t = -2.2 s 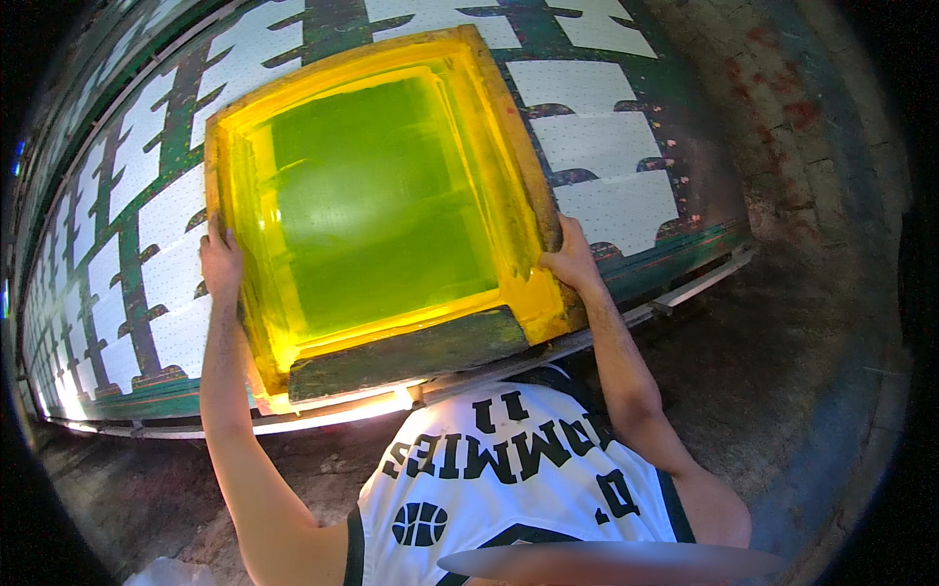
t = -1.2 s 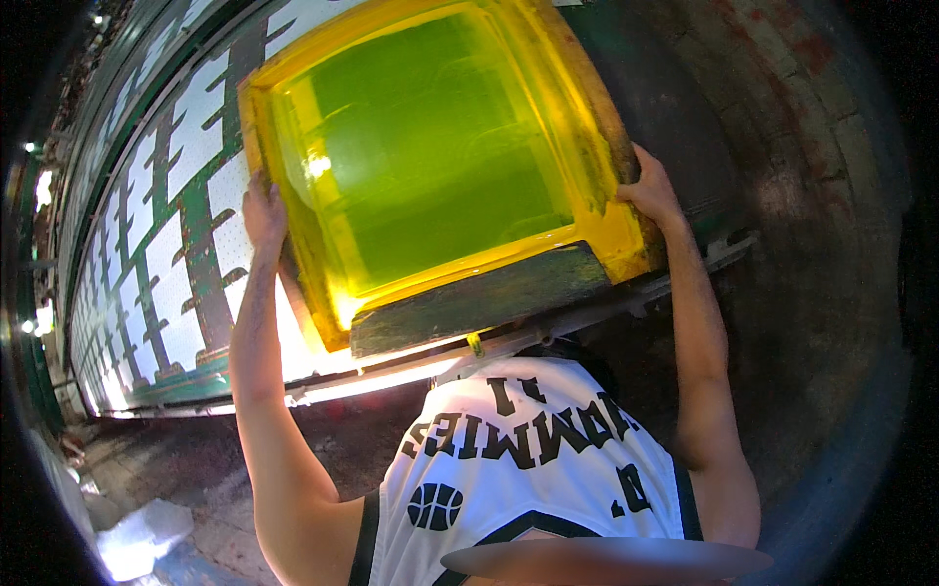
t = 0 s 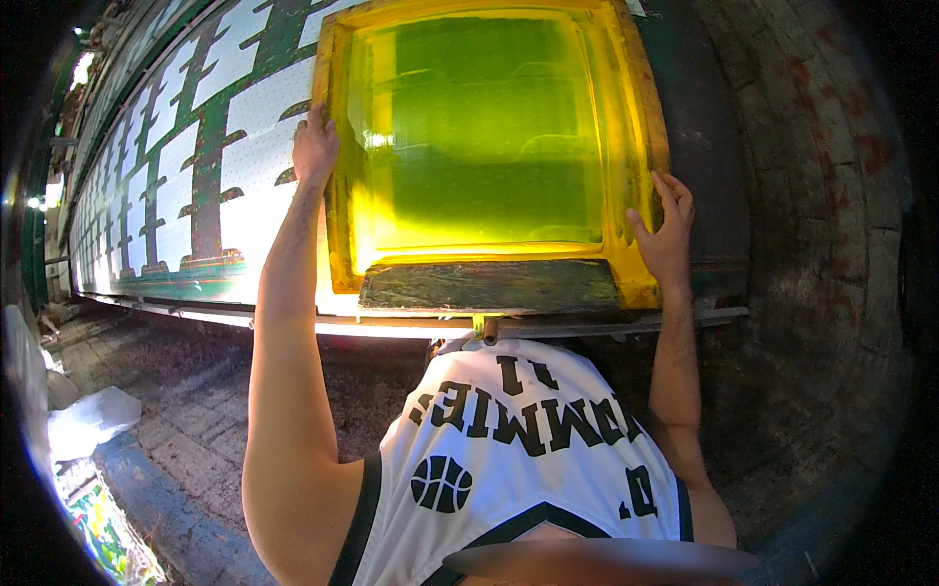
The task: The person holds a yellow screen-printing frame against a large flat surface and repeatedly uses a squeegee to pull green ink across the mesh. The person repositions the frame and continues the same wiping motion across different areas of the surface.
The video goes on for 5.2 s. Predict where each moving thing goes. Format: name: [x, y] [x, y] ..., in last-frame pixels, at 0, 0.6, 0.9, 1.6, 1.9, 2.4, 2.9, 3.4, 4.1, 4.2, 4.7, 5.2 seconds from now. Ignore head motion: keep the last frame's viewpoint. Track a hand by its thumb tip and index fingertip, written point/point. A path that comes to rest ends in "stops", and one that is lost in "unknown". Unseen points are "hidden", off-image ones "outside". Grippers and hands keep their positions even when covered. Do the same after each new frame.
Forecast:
dark wooden squeegee: [489, 286] [480, 286] [488, 275] [491, 143] [487, 51] [486, 47] [489, 3] [498, 79] [507, 246] [508, 248] [495, 275] [498, 289]
right hand: [631, 216]/[655, 177] [507, 311]/[487, 279] [502, 288]/[494, 258] [504, 158]/[495, 130] [492, 59]/[495, 50] [485, 51]/[490, 45] [491, 6]/[498, 4] [511, 81]/[510, 77] [529, 259]/[510, 235] [531, 263]/[514, 241] [571, 284]/[583, 239] [640, 242]/[669, 206]

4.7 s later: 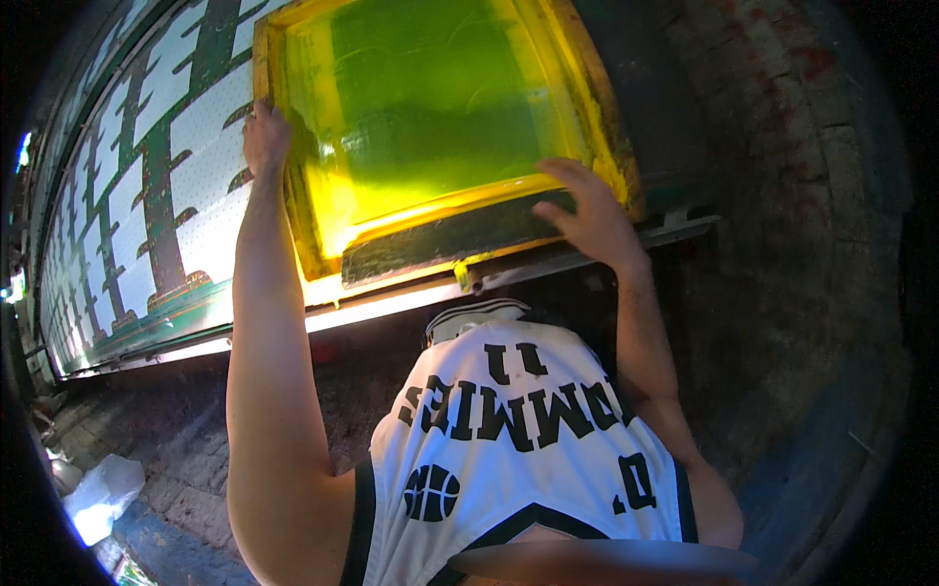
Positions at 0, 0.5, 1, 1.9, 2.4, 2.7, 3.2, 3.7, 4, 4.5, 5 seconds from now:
yellow screen-printing frame: [437, 105] [436, 102] [440, 97] [665, 93] [684, 72] [664, 42] outside outside outside outside outside
dark wooden squeegee: [462, 237] [470, 243] [471, 245] [698, 214] [726, 195] [716, 160] [686, 72] [670, 27] [660, 10] outside outside
left hand: [277, 110]/[261, 101] [272, 117]/[258, 105] [269, 120]/[253, 111] [540, 24]/[518, 3] [564, 18]/outside [511, 25]/[483, 2] [457, 10]/outside [492, 55]/[460, 46] [520, 85]/[493, 88] [576, 84]/[560, 89] [649, 127]/[647, 144]
right hand: [543, 212]/[545, 166] [599, 169]/[618, 133] [615, 176]/[620, 129] [774, 186]/[777, 158] [773, 155]/[774, 124] [759, 103]/[750, 72] [711, 11]/outside outside outside outside outside

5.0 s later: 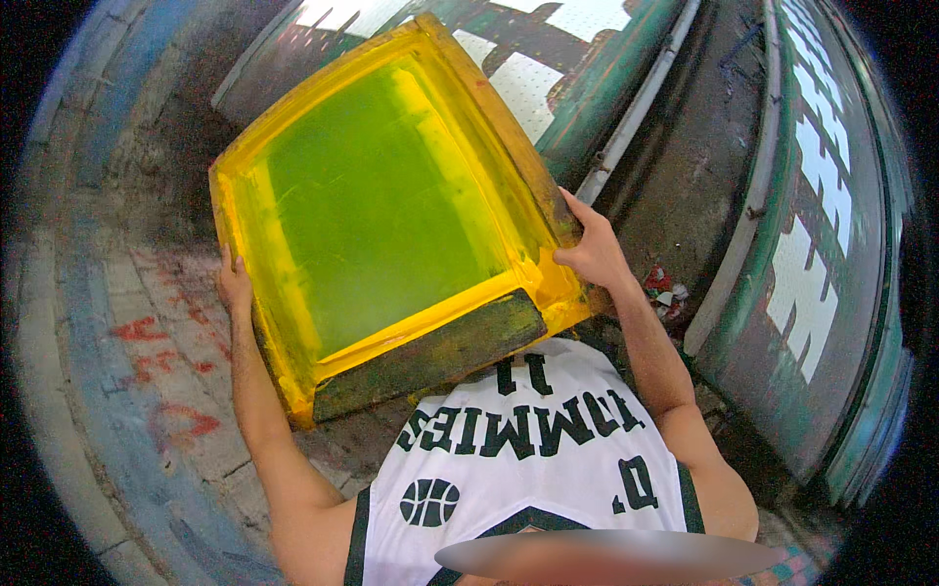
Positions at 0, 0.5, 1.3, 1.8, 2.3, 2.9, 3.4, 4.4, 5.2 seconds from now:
yellow screen-printing frame: [384, 217] [364, 197] [445, 115] [445, 105] [442, 115] [447, 116] [425, 115] stops
dark wooden squeegee: [431, 356] [441, 314] [548, 172] [541, 175] [534, 183] [539, 166] [536, 149] [388, 70] [355, 55]
left hand: [239, 254]/[225, 239] [228, 284]/[212, 273] [290, 197]/[269, 191] [278, 208]/[257, 203] [285, 208]/[264, 202] [308, 207]/[283, 204] [318, 188]/[291, 186] [322, 190]/[295, 186] [318, 201]/[293, 198]
right hand: [556, 253]/[559, 188] [537, 159]/[520, 104] [593, 58]/[569, 28] [584, 51]/[558, 18] [576, 61]/[556, 29] [566, 45]/[557, 20] [564, 145]/[523, 145] [394, 75]/[388, 71] [356, 60]/[352, 59]

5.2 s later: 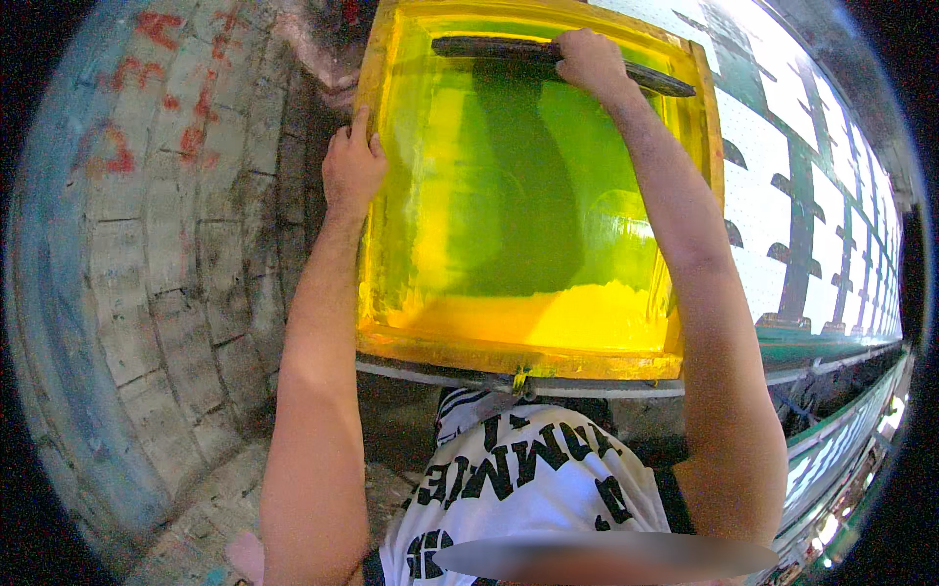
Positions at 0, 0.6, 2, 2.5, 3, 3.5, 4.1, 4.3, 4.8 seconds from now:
dark wooden squeegee: [566, 56] [565, 28] [534, 301] [565, 167] [586, 60] [605, 64] [583, 181] [560, 270] [551, 304]
left hand: [375, 139]/[361, 111] [376, 136]/[362, 109] [389, 123]/[375, 95] [379, 132]/[364, 103] [370, 139]/[359, 107] [371, 140]/[360, 108] [382, 127]/[369, 100] [388, 125]/[373, 97] [393, 120]/[376, 91]
right hand: [561, 61]/[561, 53] [533, 25]/[539, 21] [558, 318]/[540, 289] [587, 189]/[568, 157] [598, 65]/[594, 49] [598, 47]/[598, 39] [597, 191]/[595, 181] [583, 286]/[572, 263] [572, 321]/[557, 300]

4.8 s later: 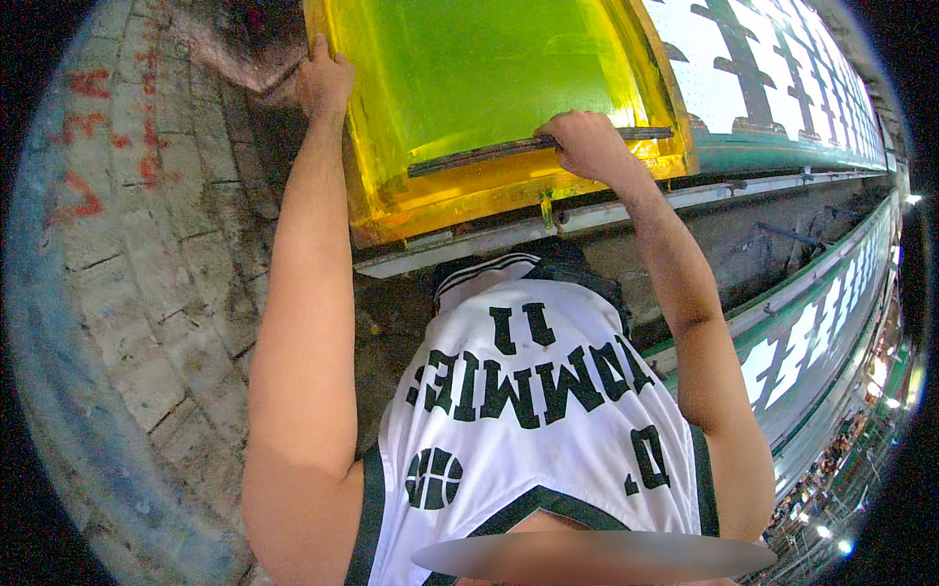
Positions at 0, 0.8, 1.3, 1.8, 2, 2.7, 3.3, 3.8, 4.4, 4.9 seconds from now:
yellow screen-printing frame: [496, 62] [496, 71] [506, 52] [540, 43] [586, 42] [684, 55] [680, 65] [671, 58] stops
dark wooden squeegee: [543, 144] [510, 197] [533, 190] [546, 183] [603, 171] [706, 159] [707, 162] [725, 155] [705, 118] outside
left hand: [340, 52]/[318, 36] [320, 66]/[298, 51] [313, 73]/[294, 55] [315, 63]/[296, 41] [368, 33]/[347, 12] [535, 6]/outside [542, 16]/outside [559, 17]/outside [571, 14]/outside [567, 19]/outside
right hand: [568, 150]/[547, 139] [641, 134]/[643, 108] [651, 114]/[660, 98] [680, 107]/[685, 86] [714, 110]/[718, 96] [759, 119]/[760, 106] [758, 119]/[763, 105] [742, 173]/[734, 148] [720, 131]/[711, 107] outside

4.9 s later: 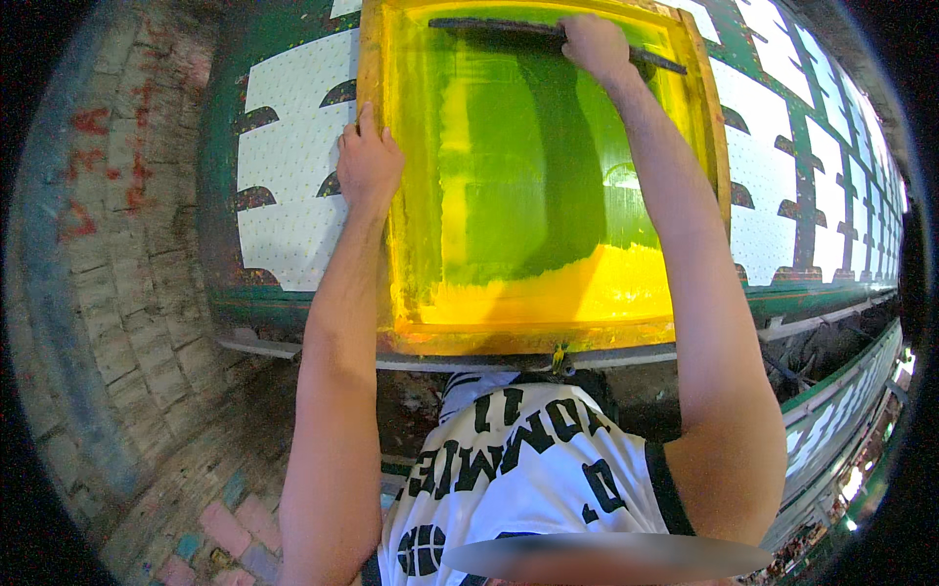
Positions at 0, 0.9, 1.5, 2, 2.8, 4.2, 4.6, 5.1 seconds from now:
yellow screen-printing frame: [543, 158] [543, 158] [543, 158] [543, 158] [562, 161] [681, 165] [739, 189] [734, 194]
dark wooden squeegee: [560, 34] [556, 38] [568, 282] [573, 291] [562, 314] [681, 313] [745, 309] [737, 307]
left hand: [387, 135]/[365, 109] [382, 135]/[360, 109] [392, 121]/[369, 97] [393, 123]/[369, 99] [370, 127]/[348, 102] [483, 98]/[464, 63] [626, 122]/[616, 85] [618, 125]/[604, 92]
right hand: [574, 44]/[568, 33] [573, 41]/[575, 36] [596, 292]/[578, 265] [594, 304]/[584, 284] [709, 269]/[723, 249] [779, 256]/[787, 236] [804, 261]/[810, 245] [802, 258]/[805, 241]

